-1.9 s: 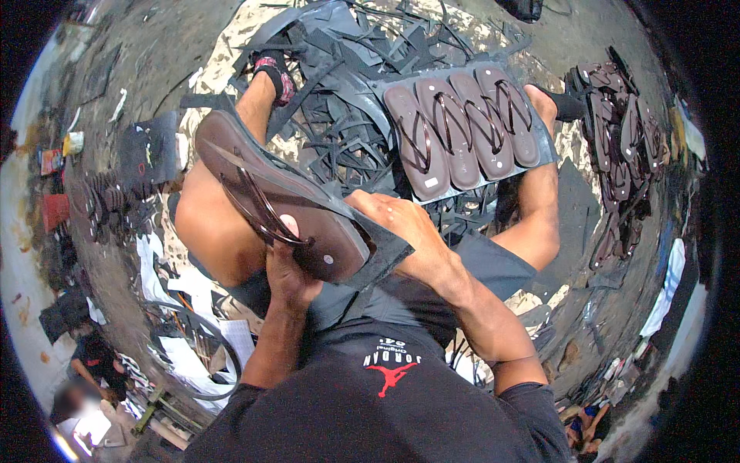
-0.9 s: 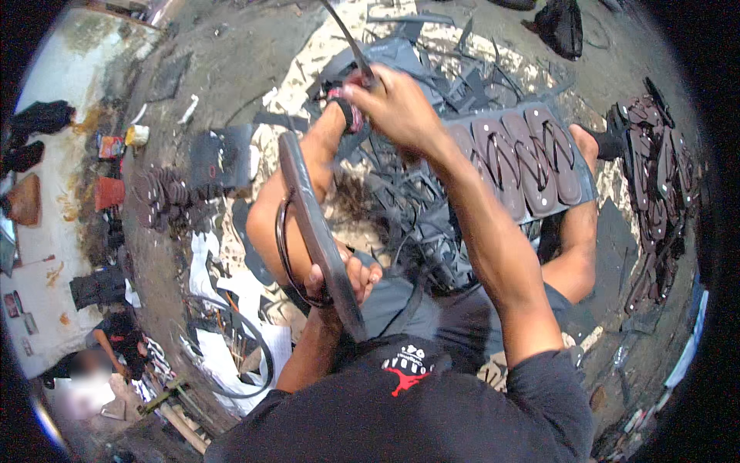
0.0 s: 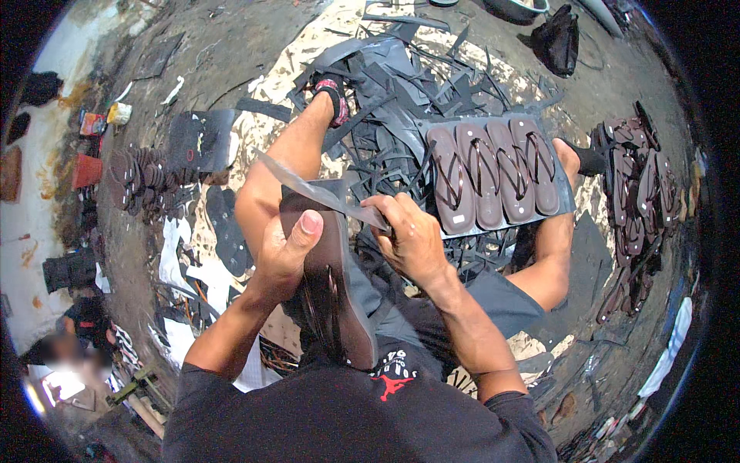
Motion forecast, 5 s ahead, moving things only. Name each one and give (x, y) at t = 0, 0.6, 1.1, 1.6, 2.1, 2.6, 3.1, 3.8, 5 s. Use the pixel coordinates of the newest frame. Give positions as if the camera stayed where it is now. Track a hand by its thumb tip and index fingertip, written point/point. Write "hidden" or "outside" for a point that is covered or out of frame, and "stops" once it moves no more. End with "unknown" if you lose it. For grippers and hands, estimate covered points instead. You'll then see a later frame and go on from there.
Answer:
long knife with wooden handle: (335, 203) (281, 225) (436, 148) (447, 188) (536, 180) (401, 197) (363, 212) (351, 95) (492, 246)
brown flip-flop: (332, 278) (320, 275) (358, 260) (395, 206) (393, 263) (336, 174) (315, 180) (325, 199) hidden
left hand: (309, 208)/(330, 219) (330, 263)/(338, 235) (235, 252)/(338, 222) (376, 188)/(379, 176) (396, 204)/(416, 193) (340, 177)/(358, 168) (327, 202)/(339, 191) (308, 252)/(335, 245) (458, 161)/(448, 172)
right hand: (382, 230)/(373, 205) (371, 236)/(354, 211) (445, 202)/(416, 169) (415, 231)/(403, 203) (485, 201)/(483, 188) (408, 233)/(425, 218) (399, 253)/(398, 223) (335, 111)/(344, 110) (490, 282)/(496, 272)

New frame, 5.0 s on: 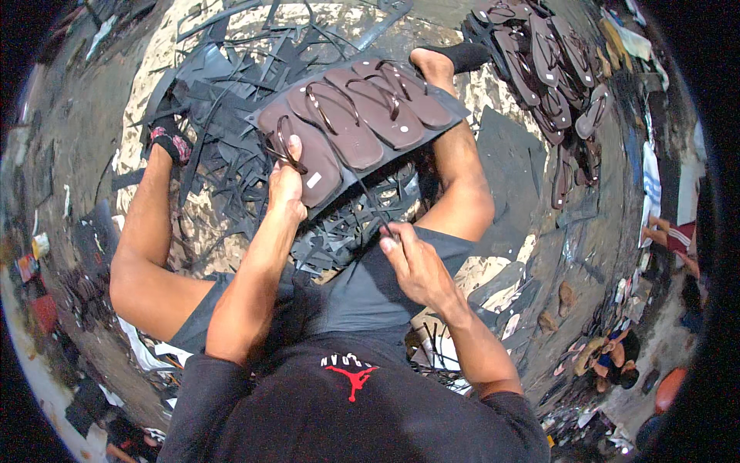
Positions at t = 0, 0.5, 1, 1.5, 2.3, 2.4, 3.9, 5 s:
long knife with wooden handle: (372, 203) (326, 191) (284, 181) (249, 174) (239, 272) (243, 269) (173, 259) (136, 196)
brown flip-flop: (298, 156) (290, 162) (279, 169) (198, 200) (210, 340) (210, 339) (110, 258) (157, 238)
brown flip-flop: (338, 124) (330, 132) (324, 145) (316, 139) stops
brown flip-flop: (376, 109) (371, 113) (369, 124) (350, 120) stops
left hand: (297, 134)/(303, 146) (285, 147)/(305, 155) (271, 155)/(292, 162) (196, 217)/(203, 202) (158, 288)/(192, 271) (162, 288)/(195, 271) (143, 291)/(152, 229) (163, 251)/(179, 224)
right hand: (386, 243)/(393, 225) (337, 198)/(351, 191) (305, 148)/(304, 135) (215, 137)/(227, 148) (279, 287)/(267, 270) (287, 285)/(273, 270) (221, 224)/(245, 135) (169, 216)/(168, 195)

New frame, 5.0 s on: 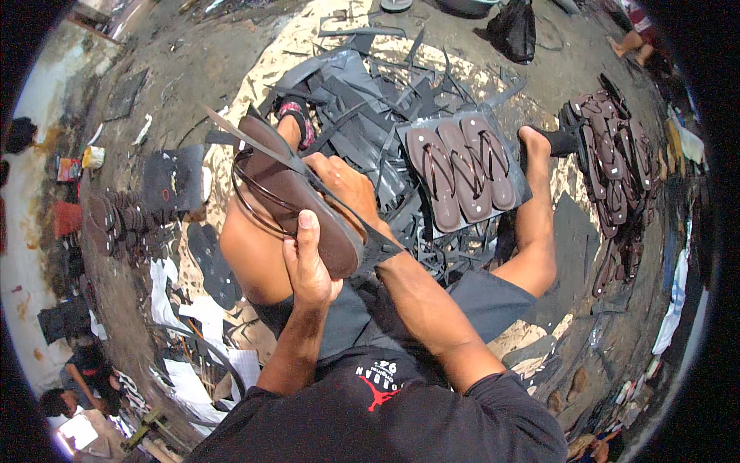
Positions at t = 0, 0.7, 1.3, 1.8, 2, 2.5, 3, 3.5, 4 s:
long knife with wooden handle: (275, 153) (351, 167) (296, 229) (334, 260) (362, 274) (335, 289) (417, 180) (470, 203) (617, 270)
brown flip-flop: (298, 199) (328, 259) (326, 307) (334, 316) (345, 317) (366, 323) (393, 313) (383, 291) hidden
left hand: (299, 214)/(317, 198) (285, 200)/(300, 189) (286, 244)/(298, 228) (345, 291)/(341, 271) (359, 307)/(358, 283) (391, 325)/(390, 302) (409, 296)/(406, 291) (409, 261)/(401, 259) (427, 200)/(405, 192)
right hand: (303, 187)/(308, 167) (347, 247)/(354, 218) (345, 256)/(336, 230) (400, 278)/(383, 258) (432, 287)/(414, 265) (416, 286)/(383, 269) (411, 249)/(406, 243) (466, 245)/(442, 256) (602, 255)/(600, 247)

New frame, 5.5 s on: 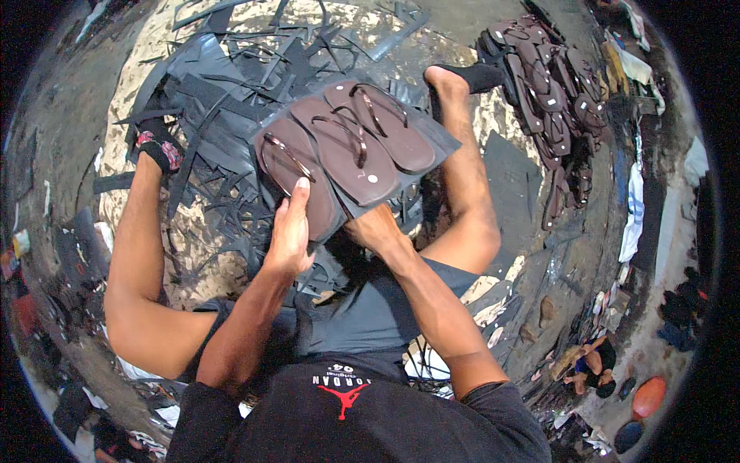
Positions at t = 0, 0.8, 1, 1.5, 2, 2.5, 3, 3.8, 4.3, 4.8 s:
long knife with wooden handle: hidden (254, 129) (215, 145) (243, 300) (173, 320) (228, 321) (215, 315) (283, 274) (175, 277) (136, 140)
brown flip-flop: (295, 176) (229, 228) (210, 269) (219, 367) (220, 367) (251, 362) (287, 349) (188, 282) (190, 289) (205, 285)
brown flip-flop: (345, 150) (329, 156) stops
left hand: (299, 179)/(315, 180) (226, 267)/(247, 264) (189, 301)/(207, 277) (148, 328)/(168, 293) (172, 349)/(186, 308) (233, 360)/(237, 329) (267, 356)/(285, 321) (206, 305)/(220, 279) (204, 323)/(220, 285) (231, 328)/(233, 302)
right hand: (334, 202)/(339, 188) (250, 144)/(254, 165) (209, 222)/(222, 209) (288, 317)/(272, 302) (242, 312)/(214, 296) (308, 304)/(269, 289) (302, 292)/(287, 268) (323, 301)/(308, 279) (233, 281)/(225, 270) (133, 154)/(139, 134)

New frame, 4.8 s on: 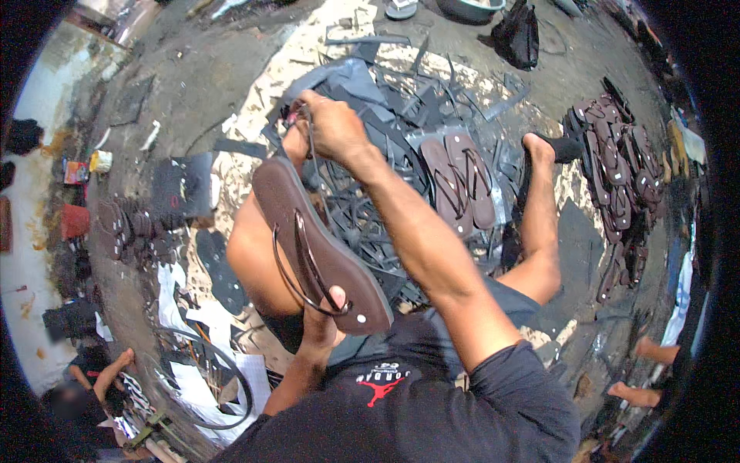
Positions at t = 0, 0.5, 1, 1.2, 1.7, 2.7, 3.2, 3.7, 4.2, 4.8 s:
long knife with wooden handle: (303, 112) (344, 194) (315, 244) (295, 264) (335, 261) (358, 199) (362, 250) (538, 215) (527, 249) (420, 272)
brown flip-flop: (318, 249) (324, 291) (331, 312) (330, 313) (356, 315) (319, 212) (312, 229) (462, 179) hidden hidden
brown flip-flop: (446, 185) (446, 185) (446, 185) (446, 185) (446, 185) (446, 185) (446, 185) (439, 183) (433, 182) (347, 237)
gray rubber sheet with brown flip-flops: (460, 183) (460, 183) (460, 183) (460, 183) (460, 183) (460, 183) (460, 183) (451, 180) (444, 177) (381, 193)
left hand: (330, 290)/(336, 272) (307, 238)/(317, 229) (327, 270)/(340, 271) (336, 289)/(344, 281) (383, 294)/(384, 290) (324, 206)/(345, 194) (324, 246)/(335, 230) (402, 189)/(409, 194) (438, 175)/(414, 175) (349, 218)/(333, 206)
right hand: (298, 121)/(305, 109) (352, 262)/(357, 228) (379, 264)/(367, 240) (375, 265)/(352, 242) (389, 254)/(360, 246) (390, 241)/(394, 213) (413, 285)/(405, 258) (519, 209)/(506, 209) (504, 269)/(509, 257) (417, 279)/(419, 258)

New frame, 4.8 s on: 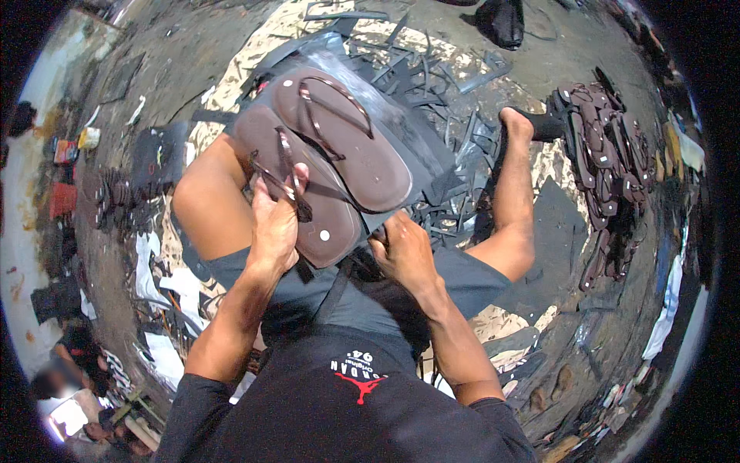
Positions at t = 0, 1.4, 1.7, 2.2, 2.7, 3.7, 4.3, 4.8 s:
long knife with wooden handle: (379, 234) (283, 68) (307, 103) (312, 216) (246, 214) (307, 186) (335, 158) (329, 217)
brown flip-flop: (296, 188) (205, 220) (264, 207) (231, 232) (210, 192) (253, 153) (255, 149) (252, 159)
gray rubber sheet with brown flip-flops: (341, 150) (384, 120) stops
left hand: (299, 168)/(290, 160) (207, 245)/(238, 242) (230, 220)/(251, 192) (242, 193)/(269, 202) (269, 231)/(283, 207) (264, 178)/(292, 172) (272, 199)/(292, 194) (252, 183)/(277, 183)
right hand: (376, 241)/(378, 219) (267, 105)/(277, 106) (275, 169)/(290, 144) (350, 237)/(339, 211) (324, 211)/(308, 187) (353, 241)/(354, 209) (320, 226)/(331, 201) (350, 248)/(356, 223)

